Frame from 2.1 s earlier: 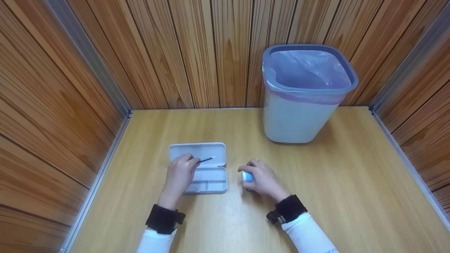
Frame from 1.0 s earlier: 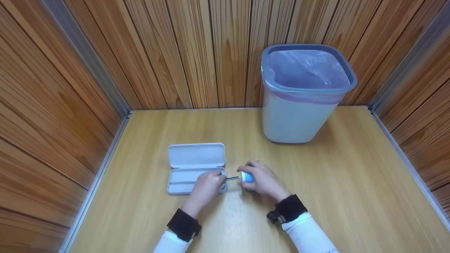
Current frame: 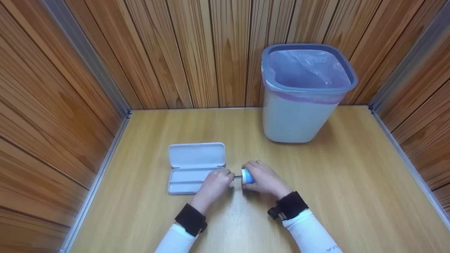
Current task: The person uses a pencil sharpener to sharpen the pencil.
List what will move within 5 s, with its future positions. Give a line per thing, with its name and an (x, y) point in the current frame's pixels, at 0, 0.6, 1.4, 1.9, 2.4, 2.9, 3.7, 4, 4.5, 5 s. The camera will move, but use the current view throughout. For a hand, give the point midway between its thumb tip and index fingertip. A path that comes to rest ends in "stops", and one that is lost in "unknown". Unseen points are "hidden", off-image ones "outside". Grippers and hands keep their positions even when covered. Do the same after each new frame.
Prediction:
dark pencil with white tip: (236, 176) (238, 177) (238, 177) (238, 177) (221, 176) stops
blue hand-crank pencil sharpener: (249, 176) (249, 177) (249, 177) (253, 178) (256, 176) stops
left hand: (236, 177) (240, 177) (242, 176) (245, 174) (260, 175) stops
right hand: (245, 178) (245, 179) (246, 178) (265, 176) (272, 188) (273, 183) (269, 164) (269, 166) (271, 174) (270, 186)

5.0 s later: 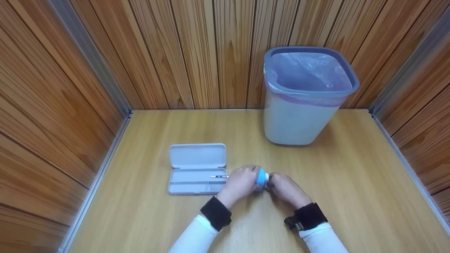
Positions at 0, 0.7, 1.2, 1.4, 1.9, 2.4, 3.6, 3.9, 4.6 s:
right hand: (270, 187) (273, 192) (274, 190) (275, 187) (274, 171) (271, 167) (272, 185) (271, 190) (274, 184)

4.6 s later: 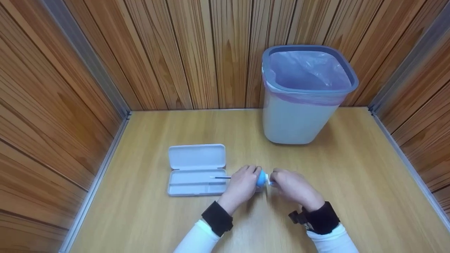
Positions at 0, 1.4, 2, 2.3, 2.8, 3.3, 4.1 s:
right hand: (273, 184) (273, 174) (274, 181) (273, 188) (276, 192) (274, 186) (272, 166)

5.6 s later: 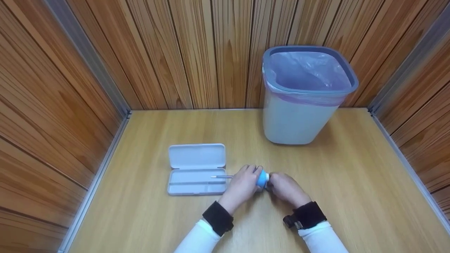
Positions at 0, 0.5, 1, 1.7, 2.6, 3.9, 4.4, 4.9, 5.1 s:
right hand: (272, 186) (274, 192) (274, 177) (271, 166) (273, 184) (275, 177) (272, 165) (270, 170) (271, 173)

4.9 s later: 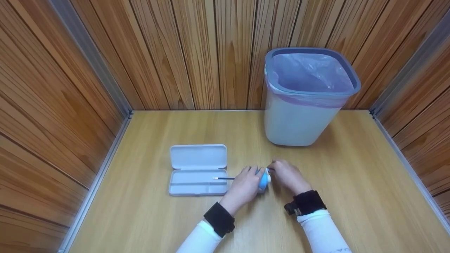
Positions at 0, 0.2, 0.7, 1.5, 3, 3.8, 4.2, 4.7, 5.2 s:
right hand: (271, 172) (272, 174) (275, 182) (275, 194) (275, 176) (272, 168) (274, 176) (275, 187) (275, 192)

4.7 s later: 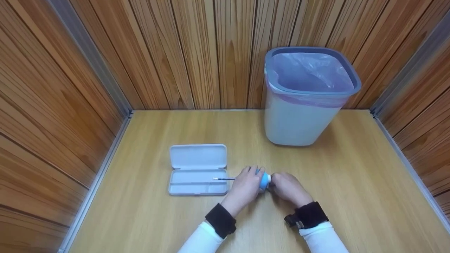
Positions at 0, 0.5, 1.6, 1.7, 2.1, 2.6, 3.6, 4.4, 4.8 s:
right hand: (274, 186) (275, 191) (277, 176) (276, 175) (275, 168) (273, 169) (274, 191) (273, 191) (275, 176)

